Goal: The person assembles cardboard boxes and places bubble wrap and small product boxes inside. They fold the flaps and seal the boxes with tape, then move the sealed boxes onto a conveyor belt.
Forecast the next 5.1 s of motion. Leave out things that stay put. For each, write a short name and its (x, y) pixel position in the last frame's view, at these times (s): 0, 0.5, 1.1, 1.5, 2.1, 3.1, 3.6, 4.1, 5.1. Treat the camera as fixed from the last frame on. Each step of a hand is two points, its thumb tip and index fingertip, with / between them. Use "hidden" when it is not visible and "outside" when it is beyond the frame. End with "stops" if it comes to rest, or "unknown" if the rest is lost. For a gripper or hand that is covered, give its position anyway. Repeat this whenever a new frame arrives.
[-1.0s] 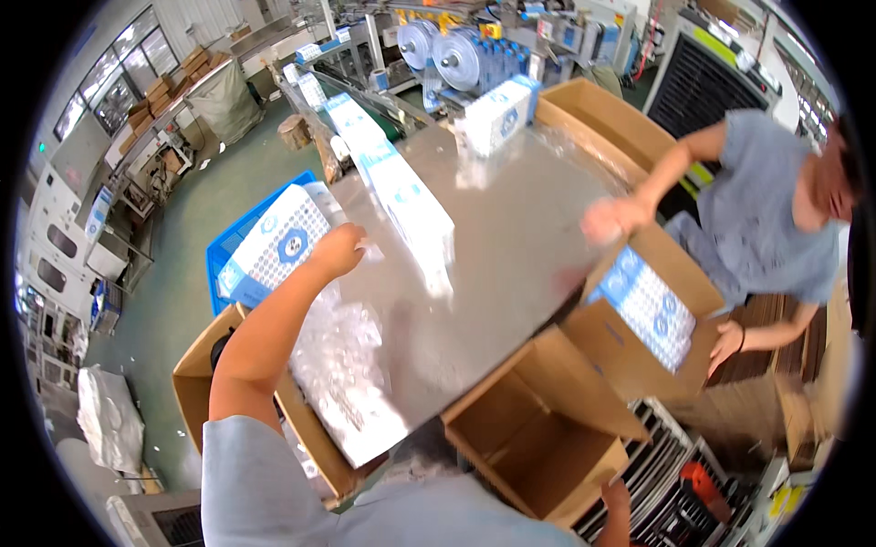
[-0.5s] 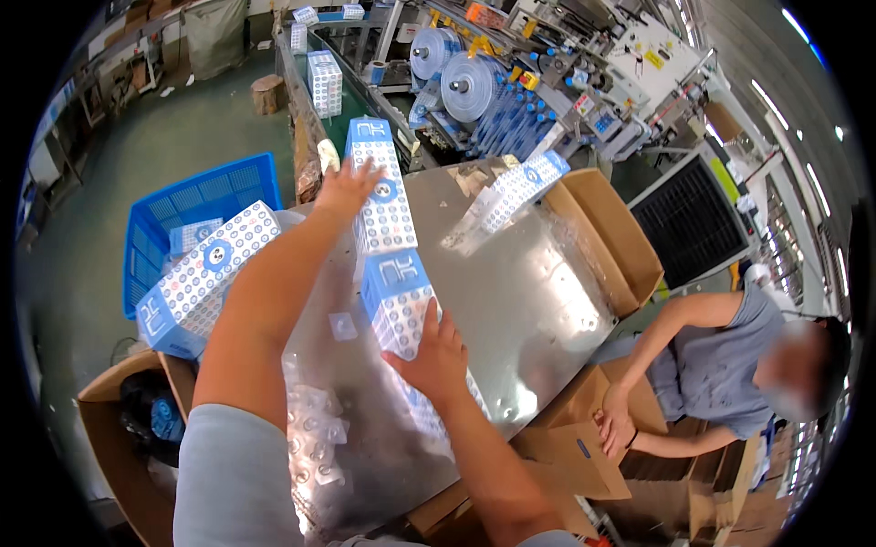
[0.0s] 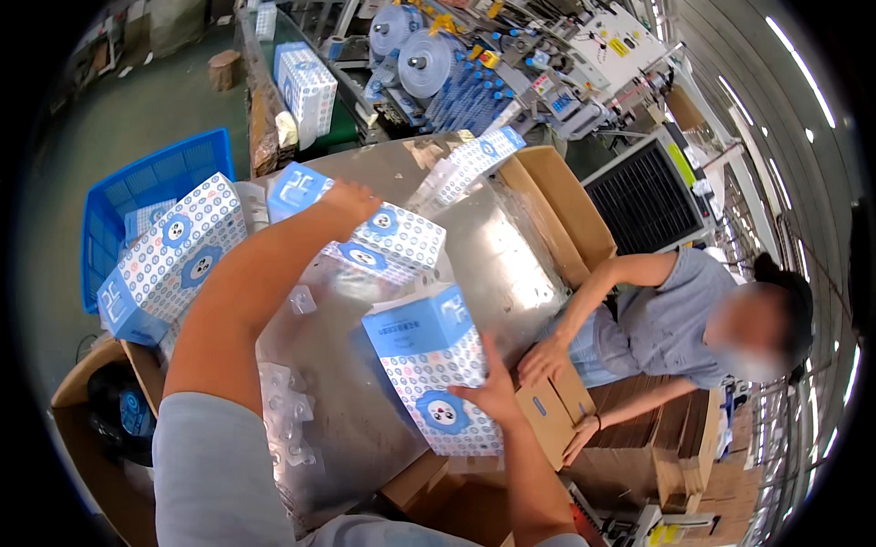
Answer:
blue and white panda tissue pack: (431, 369) (687, 504) (422, 482) (429, 483) (439, 484) (439, 484) (439, 484) hidden hidden
blue and white panda tissue pack: (363, 226) (569, 501) (418, 505) (418, 505) (418, 505) (418, 505) (418, 505) hidden hidden
blue and white panda tissue pack: (307, 88) (307, 88) (307, 88) (307, 88) (307, 88) (307, 88) (307, 88) (395, 382) outside
blue and white panda tissue pack: hidden hidden (332, 162) (332, 162) (332, 162) (332, 162) (332, 162) (350, 206) (493, 521)
small clear plastic pieces: hidden hidden hidden (291, 393) (433, 488) hidden hidden hidden hidden
left hand: (342, 234)/(374, 205) (518, 492)/(565, 467) (404, 479)/(420, 470) (267, 382)/(289, 365) (443, 481)/(434, 478) (379, 458)/(376, 453) (473, 523)/(449, 520) (335, 232)/(384, 193) (462, 524)/(499, 500)
right hand: (450, 391)/(480, 338) (686, 528)/(698, 522) (420, 489)/(425, 466) (301, 398)/(310, 390) (434, 501)/(437, 501) (430, 505)/(432, 505) (463, 464)/(461, 465) (391, 398)/(427, 334) outside

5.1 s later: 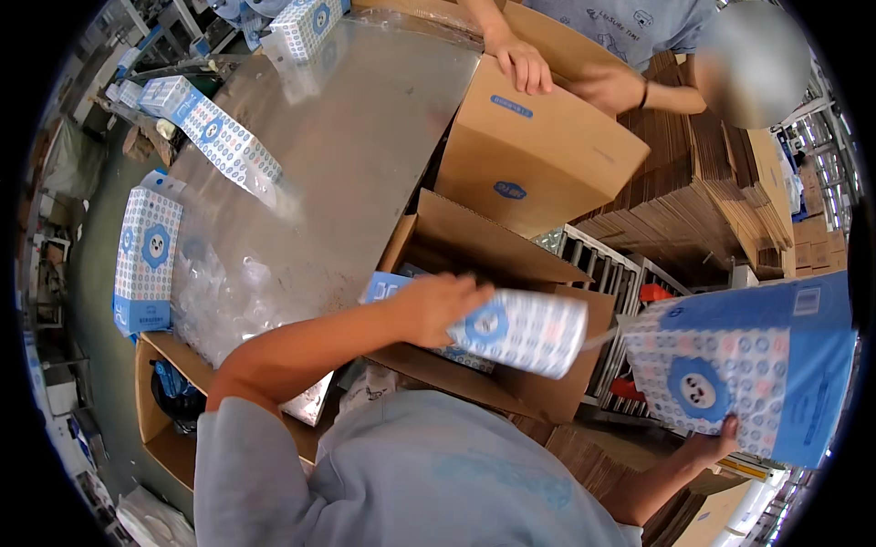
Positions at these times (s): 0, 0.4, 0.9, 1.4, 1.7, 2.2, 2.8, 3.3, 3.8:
open brown cardboard box: (479, 312) (479, 312) (479, 312) (479, 312) (479, 312) (479, 312) (479, 312) (476, 314) (581, 308)
blue and white panda tissue pack: (739, 369) (488, 286) (445, 297) (445, 297) (445, 297) hidden hidden hidden hidden
blue and white panda tissue pack: (486, 325) (474, 363) (455, 354) stops
blue and white panda tissue pack: (226, 141) (226, 141) (226, 141) (270, 184) (286, 187) (722, 241) (480, 269) stops
blue and white panda tissue pack: (162, 96) (162, 96) (162, 96) (248, 119) (239, 130) (389, 182) (464, 320) (468, 310) (468, 310)
left hand: (451, 340)/(482, 294) (445, 321)/(443, 308) (177, 182)/(184, 149) (264, 134)/(270, 84) (246, 113)/(228, 100) (356, 242)/(337, 186) (448, 328)/(469, 293) (413, 325)/(416, 282) (511, 275)/(479, 247)
right hand: (721, 420)/(744, 398) (495, 300)/(480, 268) (408, 268)/(417, 266) (343, 235)/(319, 163) (346, 213)/(354, 129) (695, 322)/(729, 309) (486, 293)/(470, 255) (579, 333)/(582, 328) (615, 318)/(639, 311)

